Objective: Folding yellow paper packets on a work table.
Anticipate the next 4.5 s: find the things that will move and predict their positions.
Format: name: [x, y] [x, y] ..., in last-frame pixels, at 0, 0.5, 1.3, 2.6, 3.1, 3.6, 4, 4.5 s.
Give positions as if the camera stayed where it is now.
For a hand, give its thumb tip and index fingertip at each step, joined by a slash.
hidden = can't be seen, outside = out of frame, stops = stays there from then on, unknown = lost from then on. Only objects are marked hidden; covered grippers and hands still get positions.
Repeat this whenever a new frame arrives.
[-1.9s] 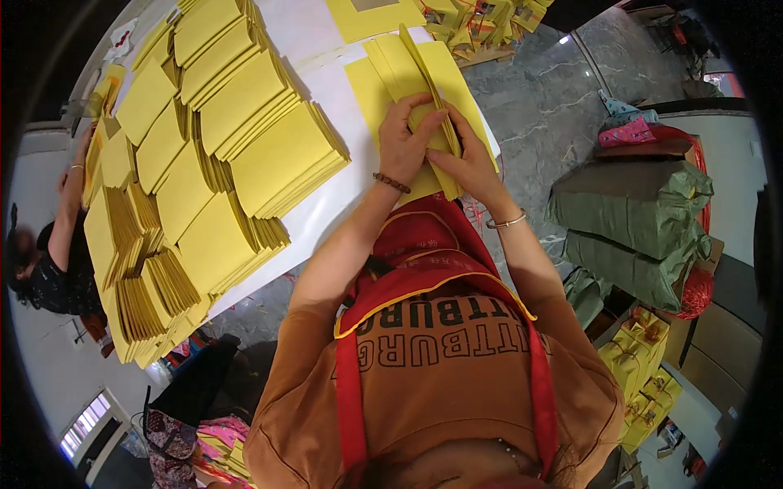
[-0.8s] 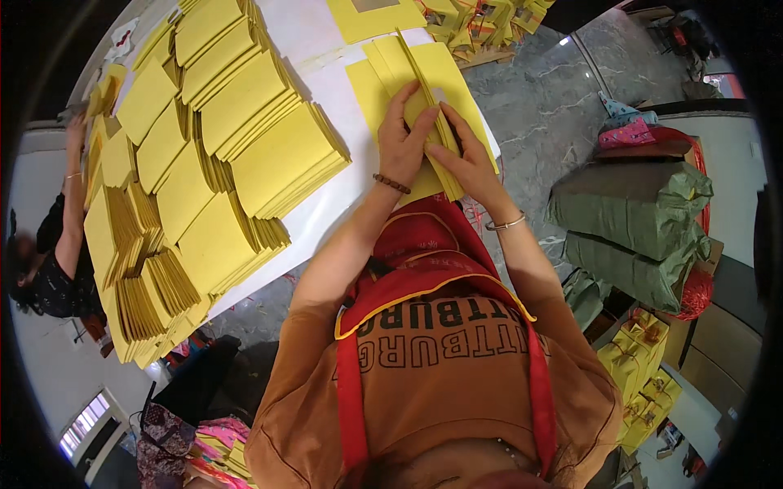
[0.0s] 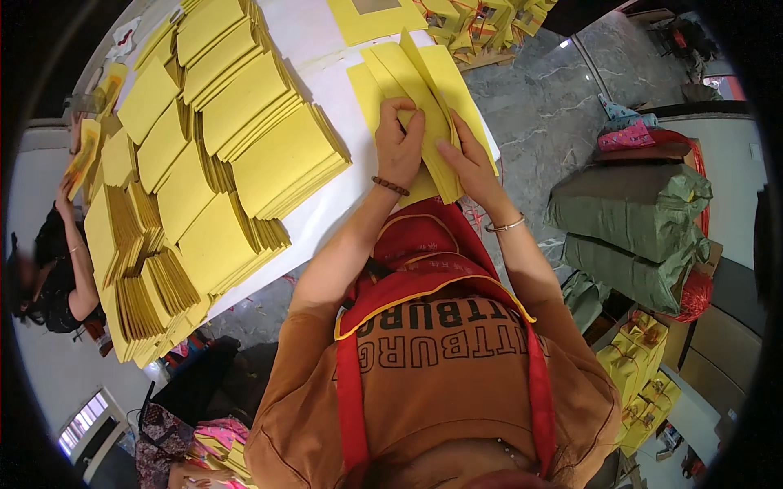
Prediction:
yellow paper packet with silver foil patch: [421, 117] [420, 116] [420, 117] [425, 121] [431, 121] [437, 157] [443, 177] [425, 145]
left hand: [419, 116]/[414, 106] [428, 112]/[424, 98] [412, 112]/[412, 108] [407, 106]/[387, 81] [367, 129]/[364, 101] [401, 176]/[408, 161] [402, 198]/[408, 178] [391, 165]/[360, 130]

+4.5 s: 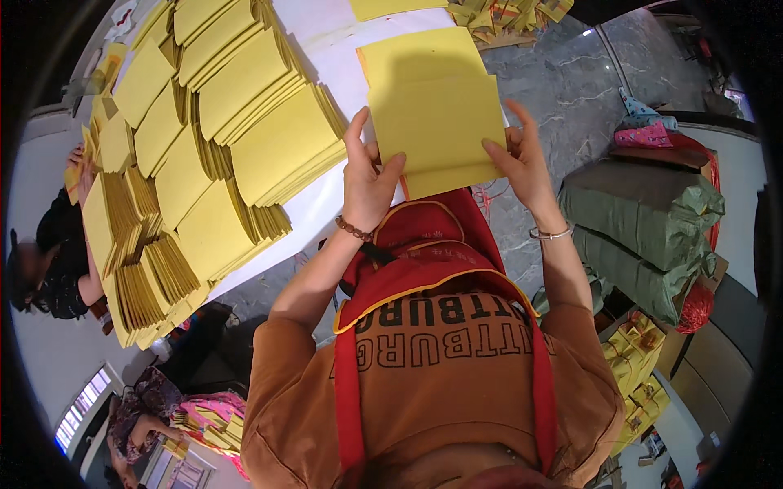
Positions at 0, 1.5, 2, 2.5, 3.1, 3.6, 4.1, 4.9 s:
yellow paper packet with silver foil patch: [438, 134] [440, 139] [441, 139] [439, 139] [443, 134] [284, 143] stops
stack of yellow foil-patch sheets with orange marks: [422, 59] [422, 59] [422, 59] [422, 59] [422, 59] [422, 59] [422, 59] [436, 102]
left hand: [400, 154]/[368, 115] [461, 152]/[467, 113] [446, 144]/[451, 110] [449, 167]/[438, 109] [449, 151]/[455, 123] [286, 161]/[285, 132] [316, 173]/[306, 132] [317, 169]/[303, 133]
right hand: [488, 143]/[496, 113] [487, 140]/[489, 118] [440, 137]/[452, 92] [440, 130]/[449, 90] [536, 81]/[523, 56] [505, 92]/[486, 72] [443, 116]/[426, 98] [490, 120]/[494, 99]

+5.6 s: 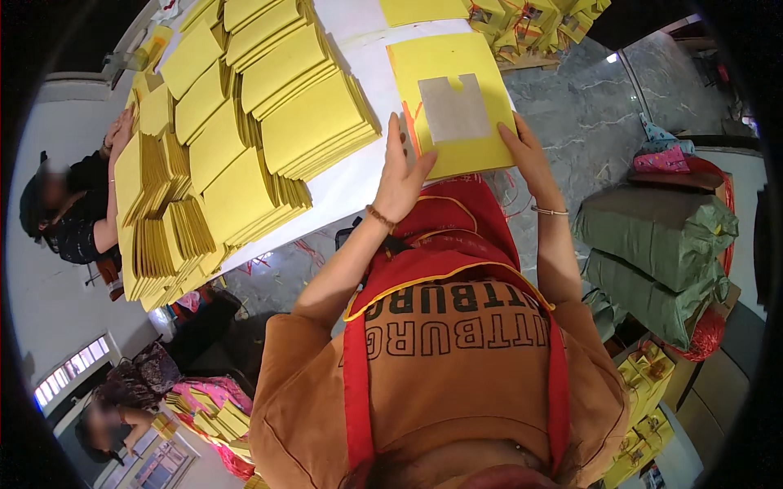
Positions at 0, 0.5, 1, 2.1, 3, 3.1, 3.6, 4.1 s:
left hand: [428, 151]/[395, 116] [435, 144]/[415, 116] [467, 161]/[480, 143] [444, 97]/[449, 100] [443, 94]/[455, 99] [442, 93]/[456, 96] [441, 95]/[452, 88] [412, 153]/[409, 133]
right hand: [502, 125]/[502, 109] [498, 127]/[500, 110] [503, 136]/[516, 115] [495, 132]/[491, 110] [513, 111]/[500, 99] [513, 109]/[501, 97] [497, 119]/[507, 94] [494, 127]/[501, 103]

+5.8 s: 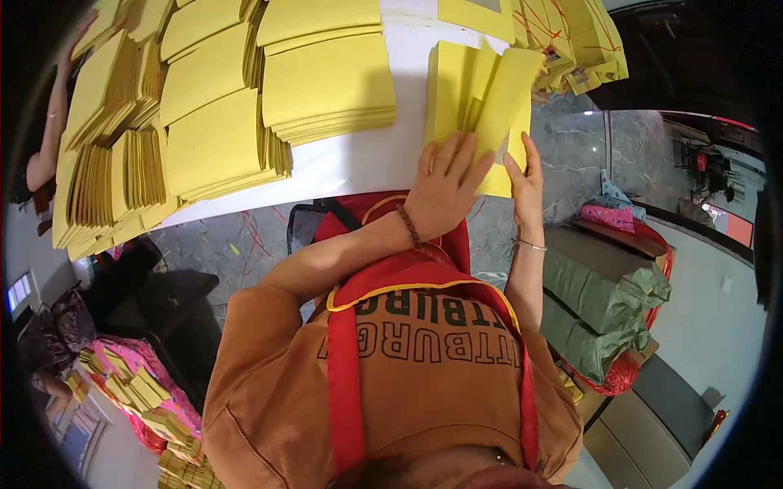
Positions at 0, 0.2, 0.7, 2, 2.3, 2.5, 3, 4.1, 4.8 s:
left hand: [472, 195]/[487, 151] [483, 199]/[505, 168] [483, 197]/[493, 148] [496, 195]/[519, 173] [505, 202]/[524, 184] [522, 229]/[542, 222] [495, 139]/[505, 128] [495, 120]/[495, 118] [487, 108]/[491, 116]
right hand: [509, 157]/[521, 135] [508, 157]/[521, 136] [510, 159]/[521, 136] [516, 159]/[520, 141] [516, 163]/[518, 148] [509, 160]/[520, 137] [502, 157]/[519, 137] [521, 146]/[515, 126] [546, 144]/[528, 123]

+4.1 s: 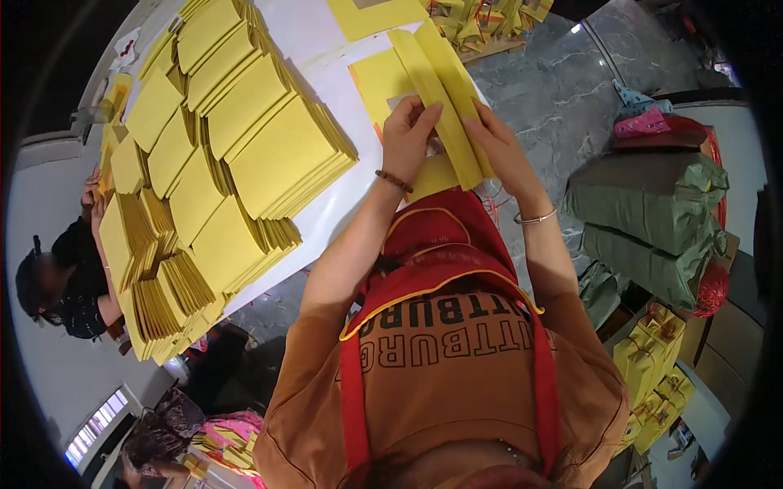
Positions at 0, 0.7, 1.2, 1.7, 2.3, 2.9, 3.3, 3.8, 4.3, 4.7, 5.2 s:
left hand: [437, 107]/[438, 104] [423, 100]/[433, 105] [422, 103]/[432, 108] [431, 100]/[434, 99] [441, 107]/[435, 98] [431, 110]/[419, 83] [445, 106]/[434, 90] [432, 108]/[427, 102] [444, 111]/[437, 95] [440, 111]/[436, 102] [432, 111]/[426, 90]
right hand: [470, 118]/[462, 99] [500, 99]/[477, 87] [487, 89]/[476, 70] [441, 123]/[445, 91] [444, 134]/[447, 91] [448, 131]/[449, 95] [446, 134]/[449, 95] [451, 132]/[449, 96] [443, 138]/[449, 93] unknown

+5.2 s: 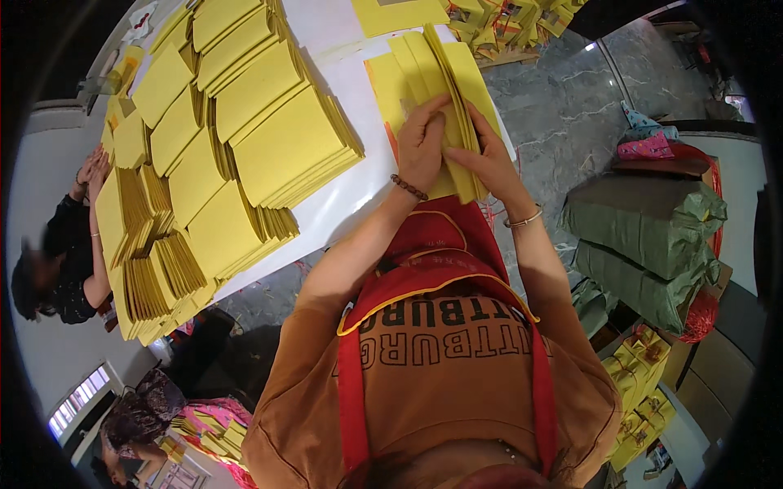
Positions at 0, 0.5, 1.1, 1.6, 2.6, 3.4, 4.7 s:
left hand: [444, 116]/[440, 94] [451, 117]/[449, 104] [445, 118]/[442, 95] [458, 120]/[449, 103] [455, 121]/[443, 95] [442, 119]/[441, 114] [436, 116]/[434, 112]
right hand: [450, 151]/[458, 102] [450, 152]/[460, 101] [456, 144]/[455, 108] [446, 158]/[459, 101] [440, 160]/[458, 101] [480, 130]/[462, 108] [484, 131]/[466, 108]

